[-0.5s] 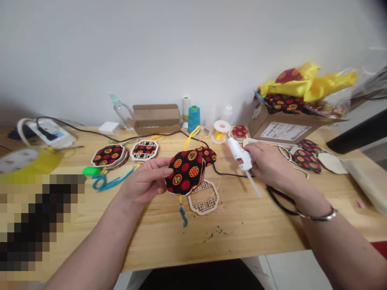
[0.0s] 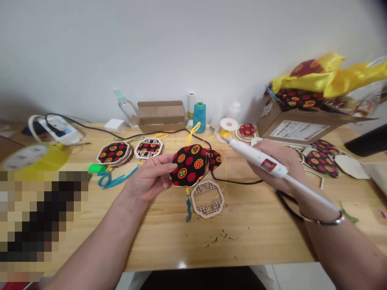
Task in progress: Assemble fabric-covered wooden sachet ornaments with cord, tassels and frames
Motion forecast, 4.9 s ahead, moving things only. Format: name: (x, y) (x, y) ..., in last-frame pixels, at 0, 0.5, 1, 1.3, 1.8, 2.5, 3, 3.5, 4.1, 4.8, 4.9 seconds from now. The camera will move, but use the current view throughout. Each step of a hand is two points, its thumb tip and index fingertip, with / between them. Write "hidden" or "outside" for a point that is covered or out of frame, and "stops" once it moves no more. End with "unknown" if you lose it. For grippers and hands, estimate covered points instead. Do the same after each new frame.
black patterned fabric sachet with teal tassel: (189, 165) (201, 172) (205, 174) (207, 175) (208, 175) (203, 169) (203, 168) (197, 163) (191, 157) stops
white hot glue gun: (259, 159) (269, 157) (237, 182) (236, 183) (237, 182) (247, 172) (244, 169) (246, 169) (240, 173) (237, 181) (235, 184)
left hand: (180, 167)/(187, 155) (195, 173)/(196, 163) (200, 175)/(200, 166) (202, 176)/(201, 167) (202, 177)/(202, 167) (196, 170)/(196, 160) (196, 168)/(196, 160) (191, 164)/(190, 157) (186, 161)/(184, 153) stops
right hand: (253, 162)/(256, 164) (245, 161)/(257, 167) (222, 186)/(237, 188) (222, 188)/(237, 189) (223, 185)/(237, 188) (231, 175)/(246, 181) (231, 174)/(244, 180) (232, 174)/(245, 180) (230, 179)/(245, 183) (226, 187)/(241, 187) (225, 190)/(240, 189)

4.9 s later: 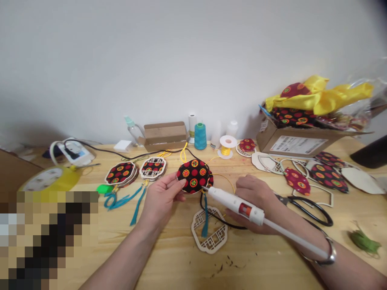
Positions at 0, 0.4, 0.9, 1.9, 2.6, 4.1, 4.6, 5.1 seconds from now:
black patterned fabric sachet with teal tassel: (194, 176) (194, 176) (193, 175) (199, 179) (194, 176) (209, 195) (214, 202) (214, 203)
white hot glue gun: (236, 205) (235, 208) (236, 206) (226, 220) (231, 214) (251, 196) (240, 209) (241, 206)
left hand: (189, 180)/(187, 171) (188, 181)/(186, 172) (187, 180)/(186, 172) (193, 184)/(191, 174) (189, 181)/(188, 172) (203, 195)/(203, 185) (209, 201)/(208, 192) (208, 202)/(209, 193)
right hand: (227, 211)/(243, 209) (226, 212)/(242, 212) (228, 211)/(243, 210) (226, 210)/(234, 217) (229, 216)/(239, 213) (237, 203)/(243, 198) (227, 220)/(239, 210) (227, 214)/(243, 209)

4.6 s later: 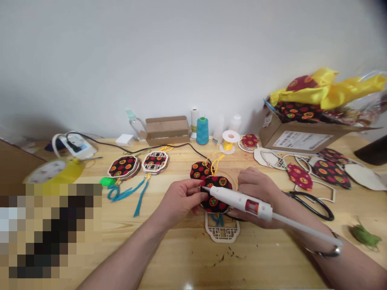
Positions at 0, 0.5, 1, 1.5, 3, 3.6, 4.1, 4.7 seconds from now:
black patterned fabric sachet with teal tassel: (216, 196) (216, 196) (206, 182) (196, 170) (214, 189) stops
wooden lattice frame: (222, 222) (222, 222) (222, 222) (222, 222) (217, 190) stops
white hot glue gun: (242, 202) (244, 199) (259, 173) (253, 173) (261, 171) stops
left hand: (211, 194)/(210, 186) (210, 195)/(211, 186) (199, 183)/(200, 174) (190, 174)/(190, 165) (210, 190)/(210, 180) (212, 191)/(213, 182) (210, 190)/(210, 180) (209, 191)/(210, 180)
right hand: (229, 213)/(241, 203) (229, 206)/(244, 202) (254, 172)/(256, 171) (261, 181)/(251, 169) (224, 204)/(213, 171) (223, 205)/(211, 167) (230, 182)/(226, 154) (218, 172)/(221, 184)

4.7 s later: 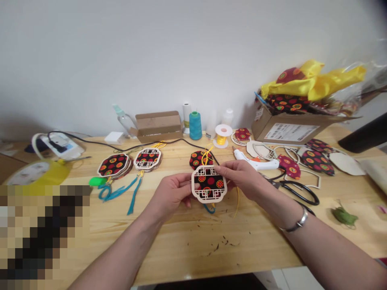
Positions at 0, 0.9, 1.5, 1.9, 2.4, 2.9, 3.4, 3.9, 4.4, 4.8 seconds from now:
black patterned fabric sachet with teal tassel: (209, 184) (210, 182) (210, 183) (206, 179) (206, 180) (206, 180) (207, 179) (205, 187) stops
wooden lattice frame: (209, 184) (209, 183) (209, 184) (206, 180) (206, 180) (206, 180) (206, 179) (205, 187) stops
left hand: (202, 184)/(204, 174) (200, 182)/(205, 174) (204, 186)/(204, 175) (201, 182)/(201, 173) (201, 182)/(201, 171) (200, 183)/(201, 172) (201, 182)/(201, 172) (194, 174)/(201, 170) stops
right hand: (211, 166)/(214, 177) (212, 167)/(217, 176) (211, 167)/(216, 176) (215, 159)/(214, 177) (213, 166)/(215, 175) (214, 167)/(217, 176) (214, 166)/(217, 175) (212, 173)/(214, 181) (210, 177)/(211, 183) (211, 176)/(211, 182)

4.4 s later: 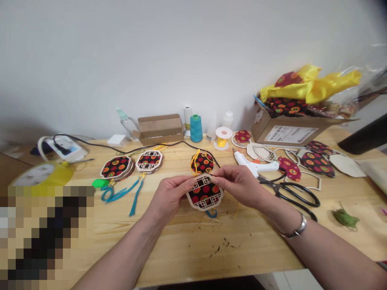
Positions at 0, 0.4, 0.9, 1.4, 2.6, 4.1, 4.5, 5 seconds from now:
black patterned fabric sachet with teal tassel: (204, 192) (204, 191) (210, 172) (207, 171) (123, 172) (147, 158) stops
wooden lattice frame: (204, 192) (204, 191) (210, 172) (207, 171) (123, 172) (147, 157) stops
left hand: (198, 179)/(202, 177) (196, 178)/(202, 175) (203, 184)/(204, 178) (200, 180)/(201, 176) (110, 188)/(116, 176) (138, 162)/(139, 161) (140, 164)/(139, 162) (139, 164)/(135, 166)
right hand: (211, 179)/(212, 184) (212, 177)/(212, 184) (220, 163)/(221, 170) (218, 162)/(219, 171) (221, 160)/(213, 170) (219, 161)/(213, 171) stops

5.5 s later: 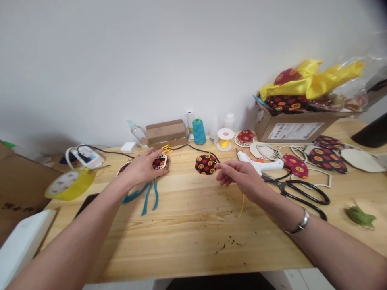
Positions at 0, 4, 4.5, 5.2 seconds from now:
left hand: (167, 169)/(164, 152) (212, 223)/(213, 226) (187, 159)/(183, 164) (206, 171)/(206, 175)
right hand: (218, 163)/(215, 173) (213, 206)/(225, 211) (242, 167)/(243, 175) (216, 163)/(215, 163)

